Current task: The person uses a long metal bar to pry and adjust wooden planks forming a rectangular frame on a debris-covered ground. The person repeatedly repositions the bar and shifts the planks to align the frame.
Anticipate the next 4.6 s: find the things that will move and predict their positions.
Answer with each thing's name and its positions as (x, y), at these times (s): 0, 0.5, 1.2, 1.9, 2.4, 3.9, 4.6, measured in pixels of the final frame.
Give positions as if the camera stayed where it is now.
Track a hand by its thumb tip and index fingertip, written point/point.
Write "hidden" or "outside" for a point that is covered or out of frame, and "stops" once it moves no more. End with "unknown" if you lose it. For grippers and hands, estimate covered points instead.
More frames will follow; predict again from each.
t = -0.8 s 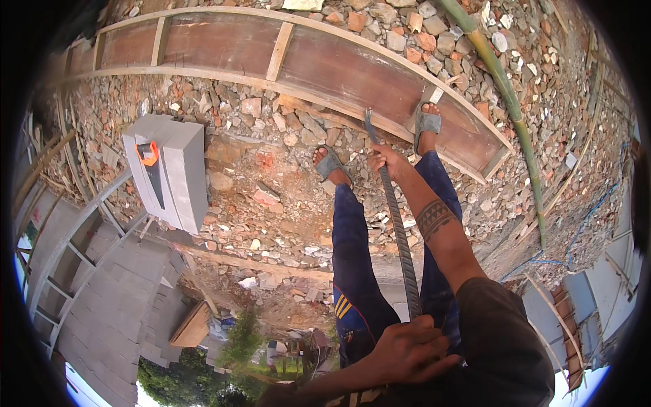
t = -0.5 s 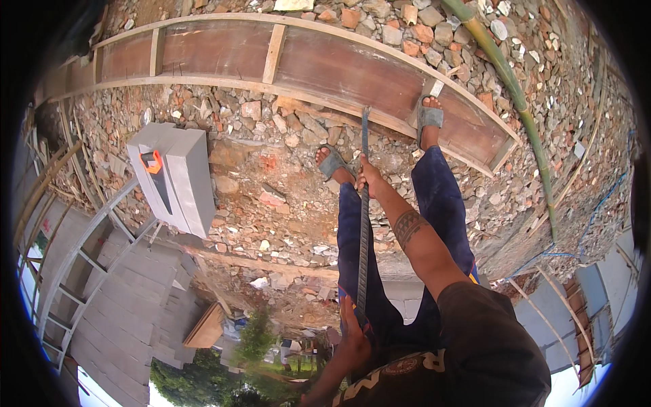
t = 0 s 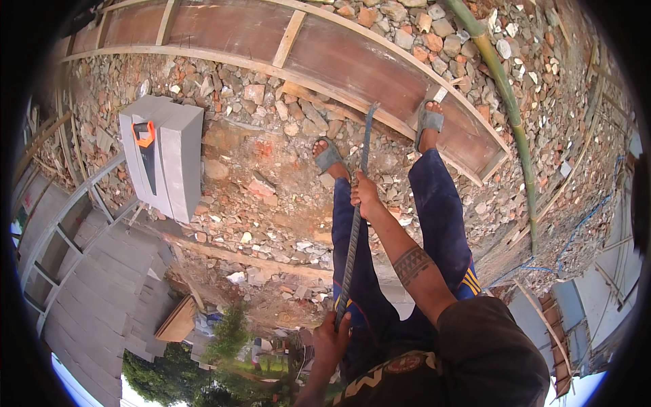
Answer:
long ribbed metal crowbar: (357, 216) (355, 207) (352, 205) (366, 204) (394, 205) (347, 223) (337, 233)
short weathered wooden plank: (331, 108) (331, 108) (331, 108) (331, 108) (331, 108) (354, 107) (336, 124)
left hand: (349, 315)/(341, 322) (341, 312)/(332, 319) (328, 302)/(325, 308) (357, 300)/(350, 309) (403, 296)/(398, 307) (353, 330)/(347, 322) (344, 315)/(342, 321)
right hand: (358, 169)/(357, 183) (365, 132)/(361, 147) (354, 155)/(357, 160) (366, 153)/(364, 163) (387, 142)/(383, 156) (383, 138)/(403, 123) (371, 162)/(379, 148)

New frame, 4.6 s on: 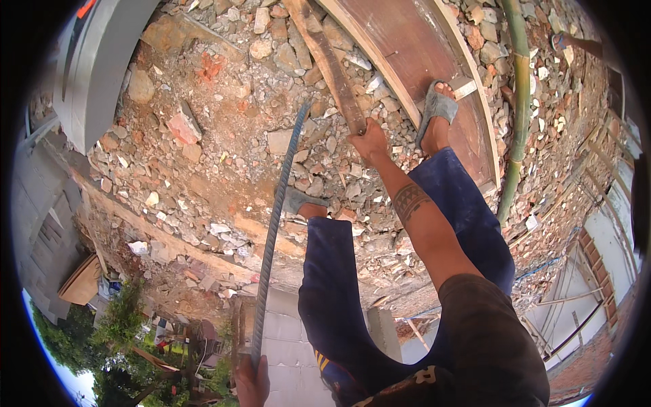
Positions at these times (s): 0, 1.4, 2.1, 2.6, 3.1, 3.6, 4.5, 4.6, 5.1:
long ribbed metal crowbar: (274, 224) (254, 204) (253, 201) (265, 202) (303, 237) (302, 258) outside outside (276, 195)
short weathered wooden plank: (328, 63) (348, 42) (360, 30) (368, 29) (373, 25) stops
left hand: (266, 358)/(262, 364) (225, 357)/(214, 373) (228, 369)/(218, 381) (249, 369)/(240, 388) (294, 352)/(294, 360) (292, 300)/(292, 312) outside outside unknown
right hand: (349, 137)/(366, 123) (394, 108)/(403, 90) (394, 109)/(406, 86) (392, 108)/(413, 85) (433, 218)/(437, 217) (398, 313)/(393, 311) (465, 281)/(430, 257) (386, 183)/(348, 199) (366, 90)/(355, 91)

